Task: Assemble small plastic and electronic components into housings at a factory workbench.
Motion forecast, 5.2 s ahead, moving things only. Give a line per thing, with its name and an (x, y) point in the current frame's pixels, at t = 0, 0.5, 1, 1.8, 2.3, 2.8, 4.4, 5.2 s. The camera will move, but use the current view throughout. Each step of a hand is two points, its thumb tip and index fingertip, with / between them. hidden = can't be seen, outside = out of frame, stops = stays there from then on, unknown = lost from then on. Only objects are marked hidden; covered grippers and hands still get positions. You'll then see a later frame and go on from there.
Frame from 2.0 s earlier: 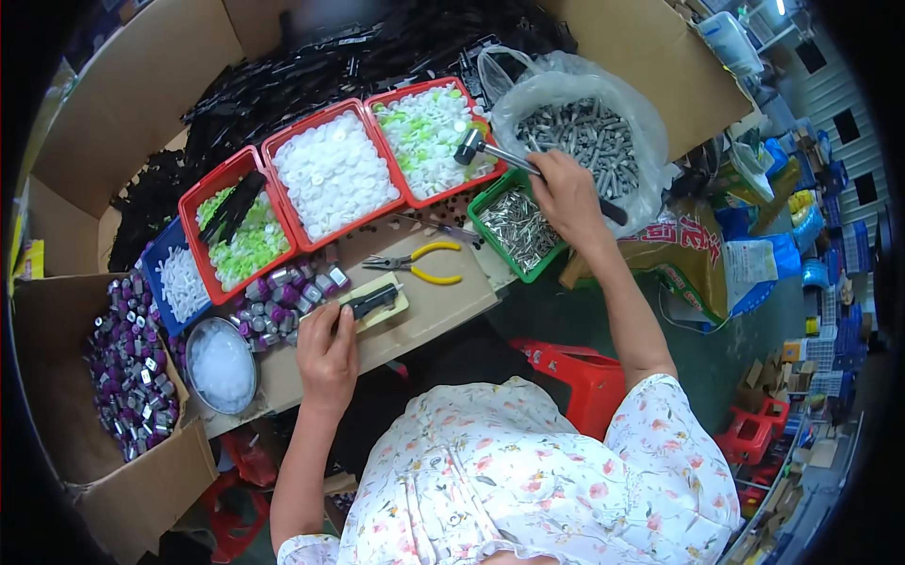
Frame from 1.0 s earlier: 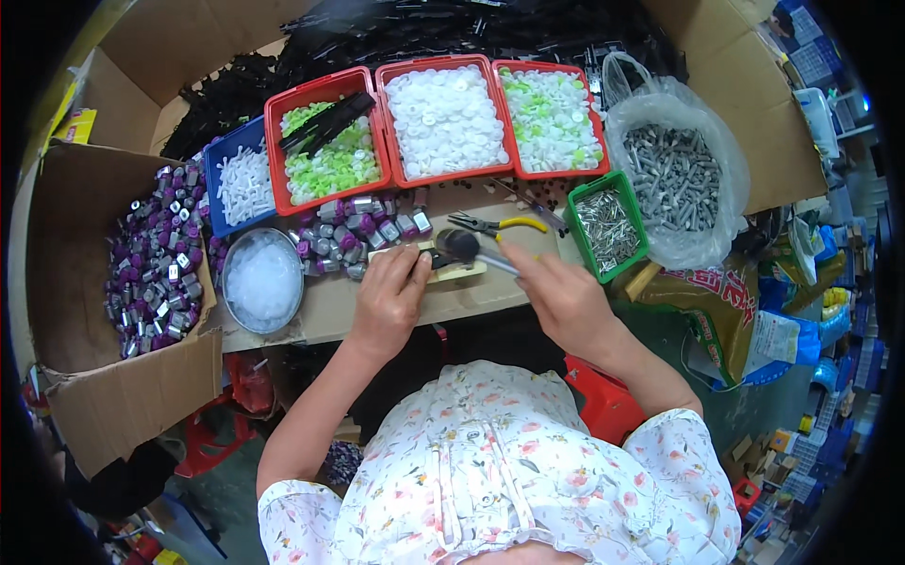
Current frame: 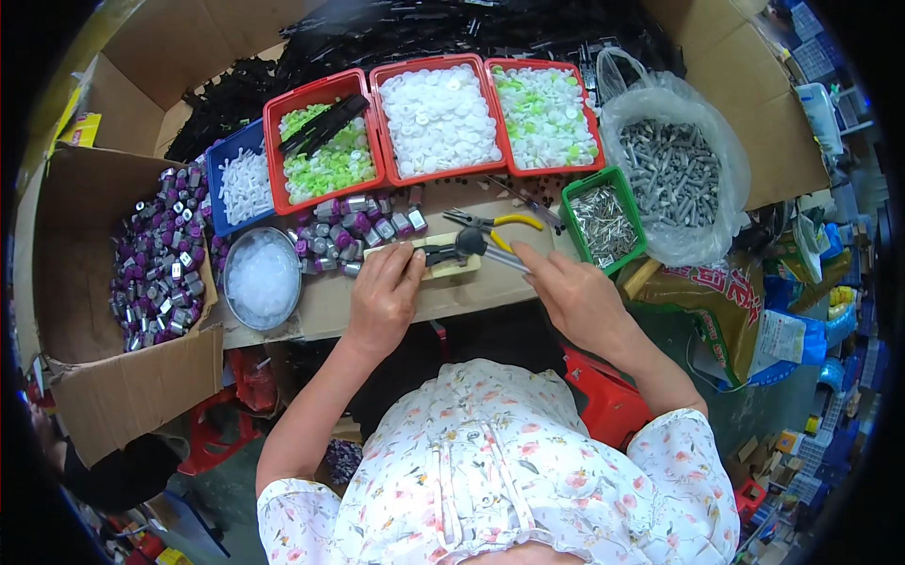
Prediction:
black-handled mallet: (529, 268) (510, 267) (469, 263) (520, 273) (557, 201) (580, 135) stops
yellow-handled pliers: (491, 226) (491, 226) (491, 226) (491, 226) (491, 226) (491, 226) (479, 330) (491, 216)
assembled black plastic housing: (426, 256) (418, 253) (417, 257) (422, 254) (424, 254) (413, 243) (415, 363) hidden
left hand: (415, 270)/(422, 253) (430, 283)/(426, 260) (438, 290)/(435, 265) (429, 280)/(426, 257) (429, 279)/(424, 259) (410, 256)/(406, 229) (407, 358)/(435, 367) (342, 140)/(335, 117)
right hand: (536, 281)/(518, 241) (517, 278)/(493, 242) (492, 270)/(460, 233) (528, 279)/(510, 243) (555, 211)/(548, 182) (545, 181)/(555, 161) (501, 326)/(499, 323) (513, 247)/(507, 218)

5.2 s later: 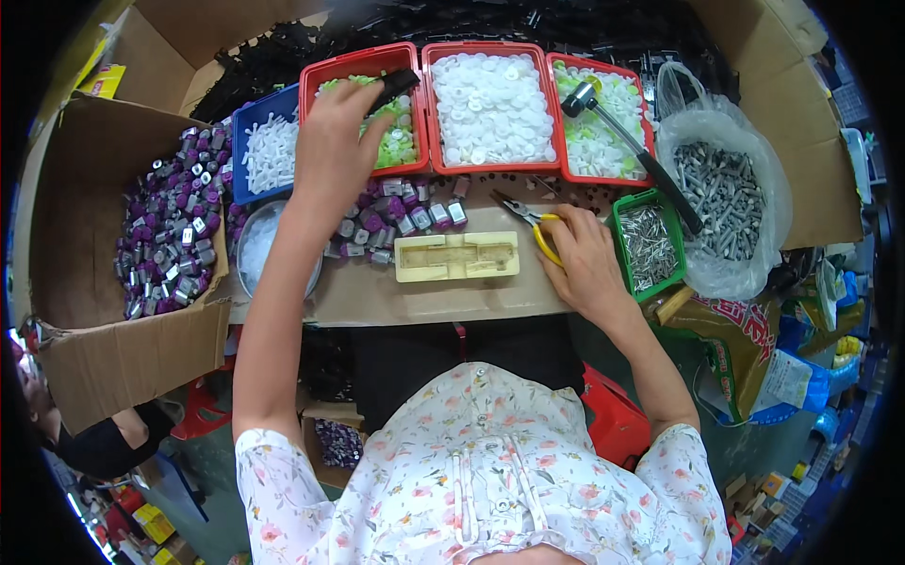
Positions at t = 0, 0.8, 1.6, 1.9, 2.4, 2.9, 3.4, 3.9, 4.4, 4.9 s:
black plastic housing half: (379, 92) (438, 249) (451, 253) (448, 255) (446, 254) (448, 255) (437, 258) (442, 254) (465, 251) (465, 251)
small silver and purple motor: hidden hidden hidden hidden (411, 231) (420, 256) stops
left hand: (386, 117)/(381, 92) (425, 247)/(400, 204) (374, 242)/(367, 216) (373, 220)/(365, 203) (397, 249)/(400, 218) (404, 269)/(405, 223) (406, 280)/(413, 255) (424, 286)/(417, 257) (361, 154)/(359, 149) (362, 144)/(360, 143)
right hand: (550, 256)/(549, 225) (479, 273)/(464, 249) (488, 273)/(474, 257) (481, 270)/(470, 254) (438, 250)/(427, 215) (438, 266)/(432, 240) (433, 270)/(427, 249) (476, 256)/(469, 232) (638, 231)/(641, 221) (637, 230)/(640, 224)

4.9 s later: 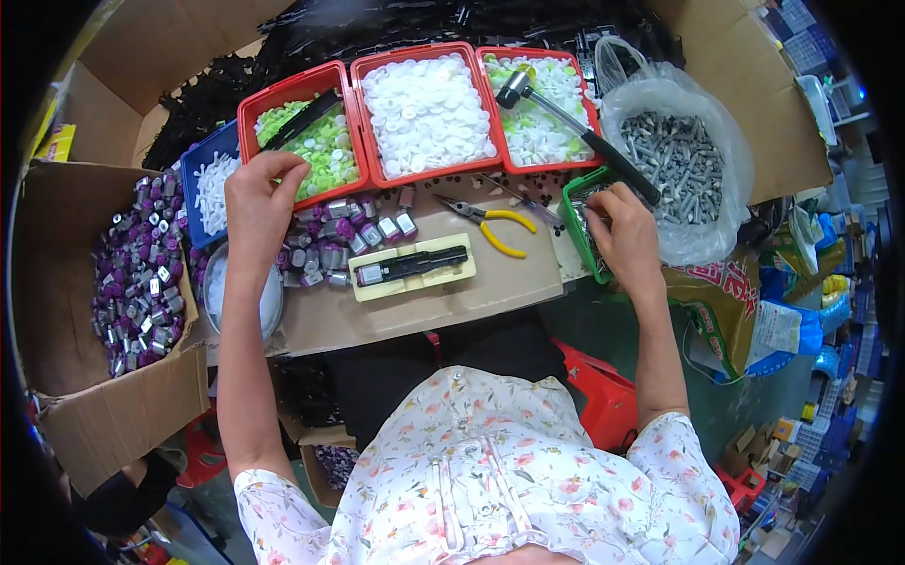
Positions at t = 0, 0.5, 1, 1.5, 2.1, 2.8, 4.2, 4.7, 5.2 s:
small green plastic gear: hidden (361, 230) (431, 269) (422, 275) (433, 279) (416, 285) (394, 270) stops
thin metal pin: hidden hidden hidden (430, 276) hidden hidden (401, 270) (403, 265) hidden
left hand: (303, 171)/(301, 170) (341, 229)/(343, 216) (412, 268)/(411, 256) (405, 275)/(403, 261) (422, 283)/(416, 268) (413, 294)/(410, 264) (403, 300)/(400, 277) (402, 292)/(400, 276) (406, 195)/(403, 185)
right hand: (593, 210)/(595, 204) (600, 210)/(599, 202) (462, 277)/(452, 264) (453, 281)/(443, 271) (458, 285)/(450, 274) (437, 287)/(432, 277) (416, 268)/(404, 258) (449, 252)/(444, 240) (600, 213)/(602, 204)

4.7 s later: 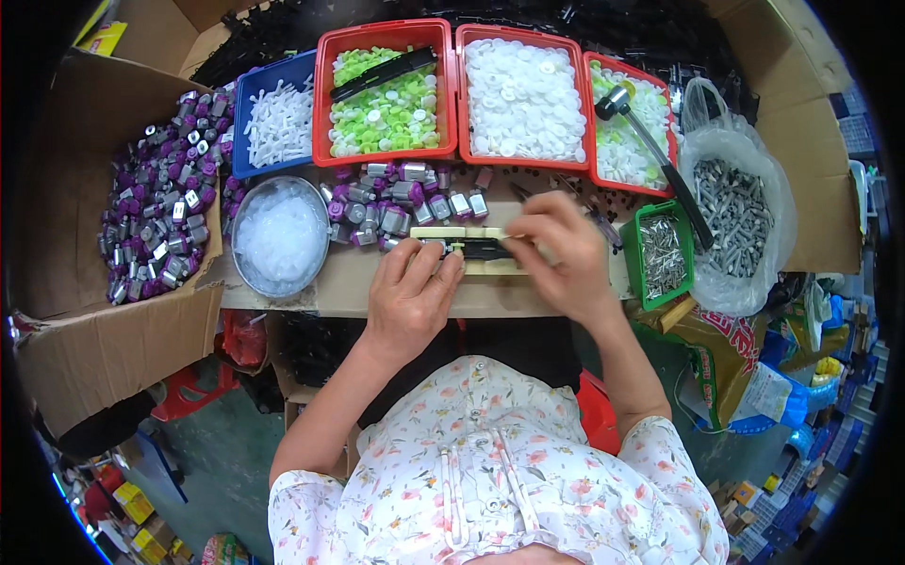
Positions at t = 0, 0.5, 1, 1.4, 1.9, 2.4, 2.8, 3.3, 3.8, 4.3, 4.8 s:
white plastic gear: hidden hidden hidden hidden (506, 218) (509, 225) (500, 231) (501, 250) (488, 250) (469, 248) hidden
thin metal pin: hidden hidden hidden hidden (526, 231) (518, 237) (513, 241) (507, 247) (482, 252) hidden hidden
left hand: (452, 273)/(458, 256) (489, 176)/(489, 166) (493, 147)/(487, 141) (493, 143)/(490, 138) (494, 210)/(497, 203) (497, 227)/(500, 218) (485, 233)/(488, 222) (490, 254)/(490, 239) (485, 271)/(478, 240) (442, 278)/(441, 265) (449, 290)/(463, 265)
right hand: (516, 244)/(516, 231) (654, 242)/(658, 233) (660, 241)/(662, 235) (655, 232)/(658, 225) (542, 241)/(548, 234) (525, 250)/(530, 243) (504, 253)/(513, 241) (511, 252)/(513, 242) (501, 260)/(501, 247) (481, 262)/(477, 248) (482, 268)/(476, 252)

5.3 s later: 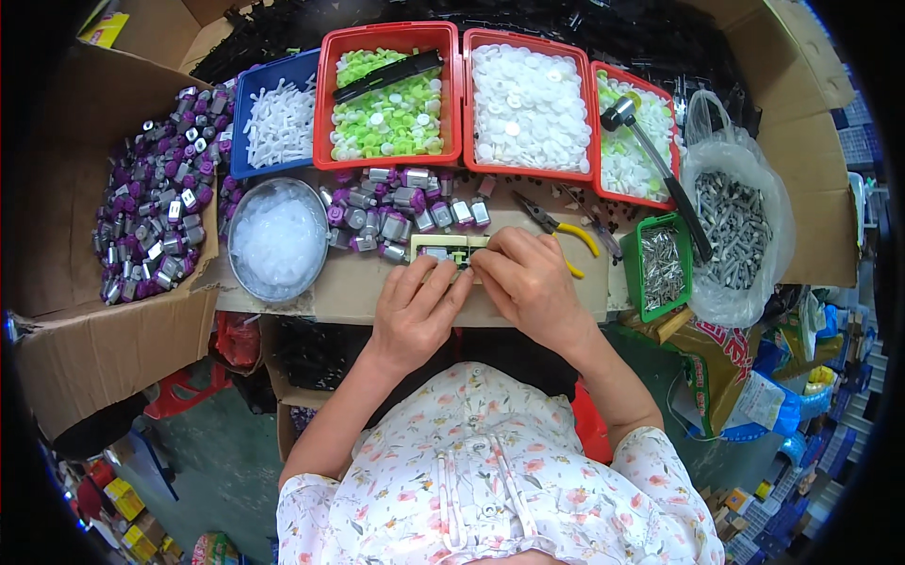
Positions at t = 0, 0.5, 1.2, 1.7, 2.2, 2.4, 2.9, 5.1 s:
small white plastic gear: hidden hidden hidden hidden hidden (614, 180) (641, 233) (467, 262)
left hand: (452, 294)/(465, 274) (449, 293)/(465, 274) (469, 281)/(478, 260) (609, 173)/(605, 172) (613, 166)/(616, 163) (620, 183)/(618, 175) (641, 236)/(641, 224) (474, 288)/(466, 247)
right hand: (482, 275)/(479, 260) (486, 279)/(472, 253) (656, 257)/(661, 242) (663, 259)/(667, 255) (658, 248)/(665, 243) (661, 239)/(666, 236) (652, 245)/(665, 242) (502, 264)/(500, 255)

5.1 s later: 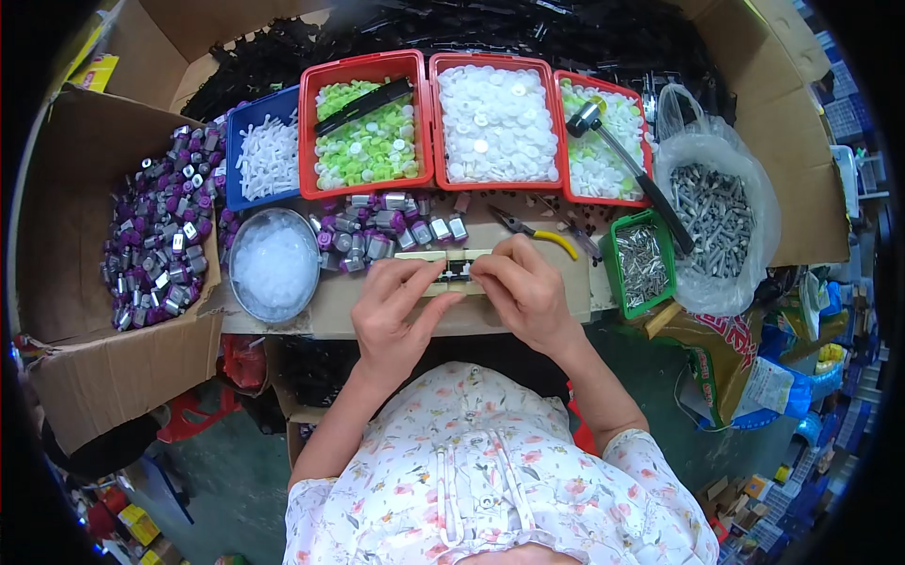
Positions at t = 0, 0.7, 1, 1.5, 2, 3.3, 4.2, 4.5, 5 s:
left hand: (457, 299)/(445, 261) (465, 303)/(458, 267) (461, 304)/(453, 265) (451, 308)/(454, 284) (455, 299)/(457, 281) (439, 299)/(443, 284) (285, 174)/(280, 154) (269, 167)/(269, 154) (247, 213)/(253, 201)
right hand: (482, 275)/(478, 266) (477, 292)/(474, 276) (475, 281)/(473, 270) (472, 281)/(471, 272) (473, 280)/(470, 268) (709, 243)/(713, 236) (698, 230)/(706, 226) (699, 228)/(708, 224) (688, 221)/(697, 217)

